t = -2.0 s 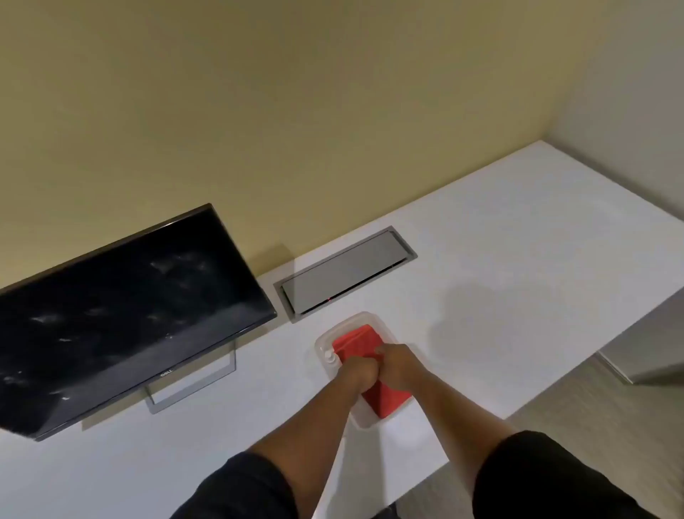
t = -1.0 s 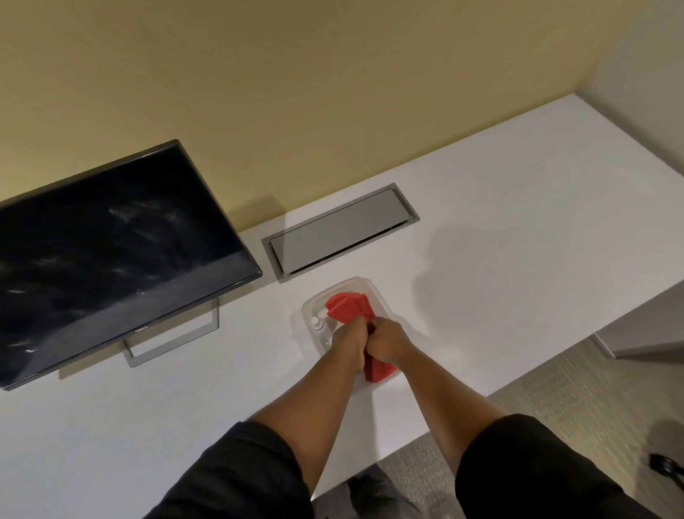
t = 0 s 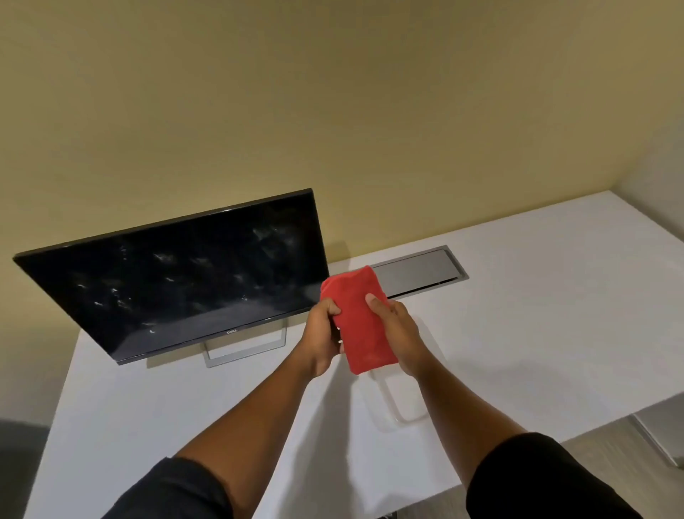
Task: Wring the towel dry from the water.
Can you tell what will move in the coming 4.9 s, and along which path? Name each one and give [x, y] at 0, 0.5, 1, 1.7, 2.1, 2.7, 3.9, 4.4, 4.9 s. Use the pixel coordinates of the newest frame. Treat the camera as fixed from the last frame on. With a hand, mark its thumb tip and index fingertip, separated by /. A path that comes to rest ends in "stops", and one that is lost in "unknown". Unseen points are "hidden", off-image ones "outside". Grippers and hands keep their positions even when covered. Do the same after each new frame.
red towel: [358, 319] [306, 361] [309, 400] [310, 406] stops
small white spray bottle: [368, 360] [368, 360] [368, 360] [368, 360] [368, 360] [380, 356] [366, 322] [332, 348] [321, 368]
left hand: [344, 312]/[356, 304] [299, 357]/[299, 339] [306, 416]/[291, 389] [310, 410]/[300, 387] [343, 364]/[341, 356] [377, 359]/[378, 341] [368, 315]/[364, 323] [321, 349]/[322, 347] [320, 392]/[319, 387]
right hand: [368, 296]/[367, 301] [307, 353]/[318, 336] [324, 411]/[326, 384] [315, 411]/[320, 392] [355, 367]/[363, 368] [385, 363]/[389, 347] [360, 326]/[364, 318] [331, 341]/[334, 326] [303, 366]/[320, 329]

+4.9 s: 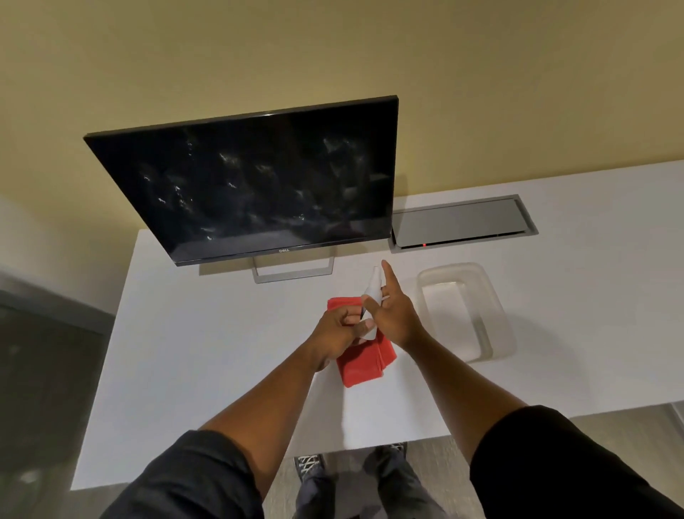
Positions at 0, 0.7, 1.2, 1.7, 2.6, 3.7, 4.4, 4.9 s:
red towel: [359, 349] [350, 341] [347, 342] [346, 343] [347, 343] [348, 343] [358, 343] [364, 347]
small white spray bottle: [372, 302] [366, 334] [358, 338] [357, 336] [361, 333] [367, 340] [374, 302] [392, 297]
left hand: [377, 320]/[374, 316] [339, 335]/[345, 333] [334, 322]/[317, 316] [336, 324]/[326, 326] [335, 324]/[328, 329] [336, 326]/[335, 336] [351, 311]/[353, 307] [388, 296]/[391, 288]
right hand: [361, 293]/[381, 261] [362, 320]/[371, 301] [346, 323]/[357, 311] [344, 318]/[357, 309] [344, 317]/[358, 306] [348, 318]/[365, 305] [356, 304]/[375, 276] [385, 294]/[394, 288]

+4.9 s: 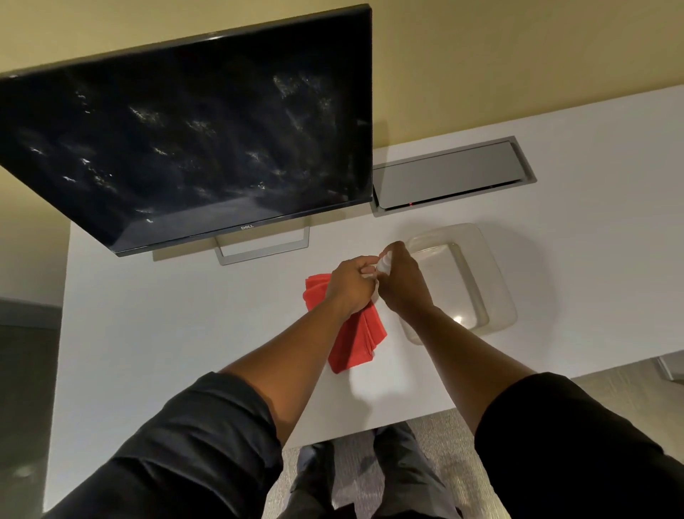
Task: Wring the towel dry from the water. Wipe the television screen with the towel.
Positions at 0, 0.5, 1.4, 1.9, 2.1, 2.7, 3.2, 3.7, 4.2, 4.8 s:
red towel: [352, 329] [352, 329] [347, 320] [339, 319] [337, 321] [287, 320] [235, 308] [196, 289] [122, 258] outside
left hand: [376, 269]/[378, 259] [375, 277]/[378, 266] [330, 307]/[331, 288] [325, 321]/[318, 304] [323, 318]/[320, 306] [272, 287]/[292, 296] [213, 280]/[235, 276] [171, 266]/[197, 261] [86, 231]/[120, 234] outside
right hand: [372, 267]/[381, 260] [373, 269]/[381, 264] [379, 296]/[395, 283] [355, 318]/[362, 307] [343, 315]/[347, 300] [287, 305]/[285, 293] [240, 281]/[246, 278] [192, 275]/[210, 271] [106, 226]/[122, 215] outside/[5, 137]

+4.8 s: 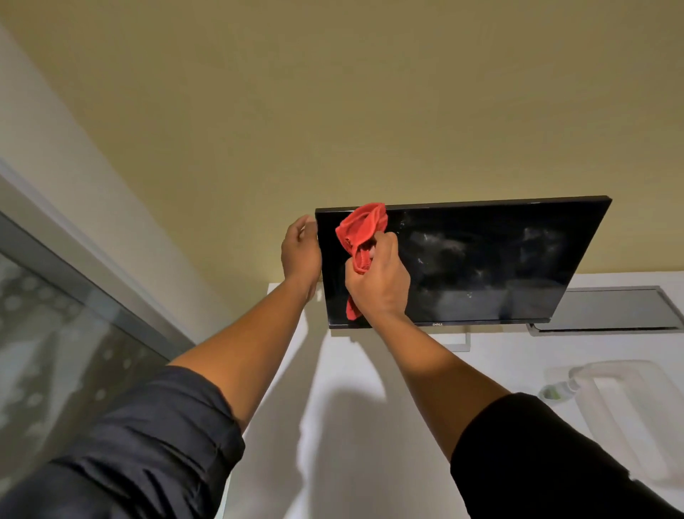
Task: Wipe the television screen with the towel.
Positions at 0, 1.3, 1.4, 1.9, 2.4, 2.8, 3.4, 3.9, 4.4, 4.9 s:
red towel: [360, 241] [357, 234] [345, 235] [426, 243] [361, 235] [440, 235] [432, 231] [502, 232] [532, 231] [532, 229]
left hand: [312, 224]/[314, 219] [314, 204]/[322, 223] [313, 206]/[325, 225] [316, 207]/[326, 221] [314, 210]/[328, 216] [323, 208]/[328, 220] [390, 211]/[392, 197] [422, 220]/[418, 197] [461, 219]/[458, 195] [476, 219]/[473, 194]
right hand: [354, 260]/[370, 245] [347, 237]/[357, 216] [333, 247]/[336, 216] [421, 236]/[441, 225] [352, 245]/[356, 215] [433, 237]/[453, 215] [427, 241]/[432, 215] [491, 233]/[500, 217] [523, 234]/[530, 215] [522, 234]/[524, 214]

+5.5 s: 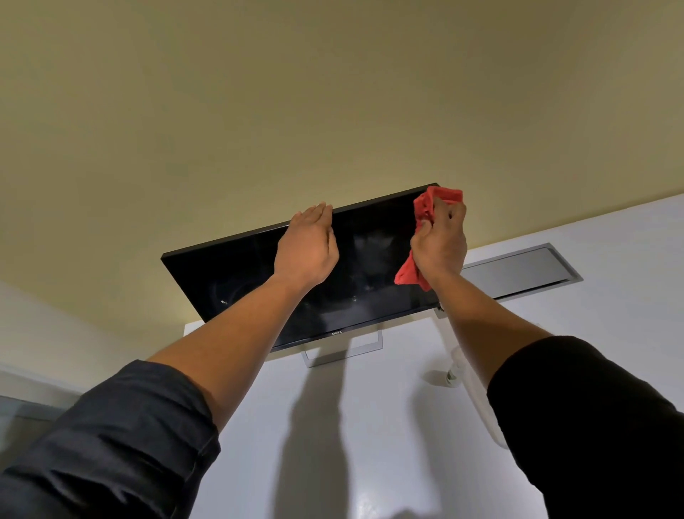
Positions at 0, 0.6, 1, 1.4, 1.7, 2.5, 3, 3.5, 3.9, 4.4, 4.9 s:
red towel: [429, 223] [419, 231] [402, 239] [421, 248] [393, 257] [359, 271] [378, 266] [354, 275] [337, 276] [318, 284] [264, 293]
left hand: [327, 227]/[326, 202] [338, 228]/[337, 203] [334, 228]/[333, 203] [336, 228]/[335, 202] [328, 231]/[329, 203] [301, 240]/[303, 211] [294, 243]/[295, 214] [253, 252]/[256, 224] [231, 260]/[235, 230] [208, 271]/[211, 236] [170, 287]/[177, 242]
right hand: [427, 224]/[433, 202] [415, 234]/[419, 211] [393, 250]/[396, 225] [414, 258]/[419, 235] [384, 275]/[386, 252] [354, 290]/[351, 265] [369, 281]/[370, 261] [348, 285]/[348, 268] [332, 289]/[329, 271] [318, 289]/[317, 271] [258, 302]/[258, 281]

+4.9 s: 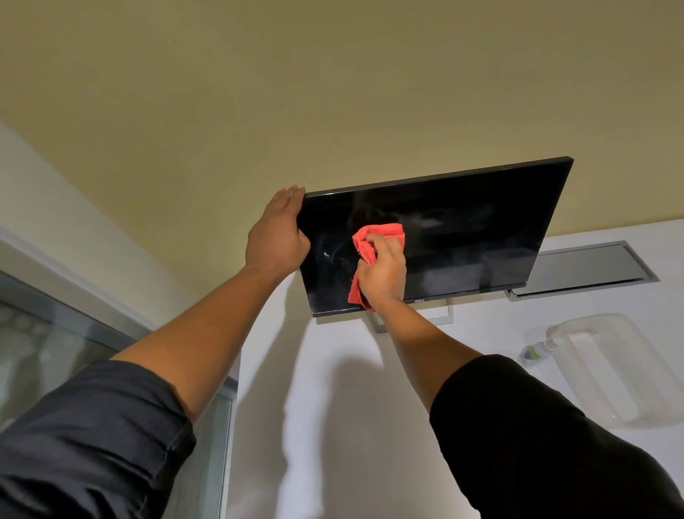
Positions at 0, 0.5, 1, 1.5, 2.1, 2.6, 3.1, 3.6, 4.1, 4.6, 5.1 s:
red towel: [372, 250] [367, 249] [334, 247] [331, 264] [332, 261] [342, 271] [361, 272] [327, 278] [364, 287] [321, 288] [356, 294]
left hand: [289, 231]/[299, 187] [281, 235]/[293, 189] [277, 241]/[287, 193] [274, 243]/[285, 193] [273, 244]/[283, 194] [278, 266]/[286, 224] [290, 285]/[296, 249] [301, 286]/[301, 252] [296, 292]/[304, 252] [296, 294]/[308, 253] [281, 244]/[276, 195]
right hand: [366, 259]/[366, 238] [358, 253]/[364, 236] [330, 264]/[325, 239] [313, 279]/[299, 260] [315, 277]/[301, 261] [332, 295]/[317, 277] [356, 293]/[347, 276] [319, 295]/[311, 280] [369, 305]/[358, 292] [311, 290]/[305, 302] [354, 306]/[348, 294]

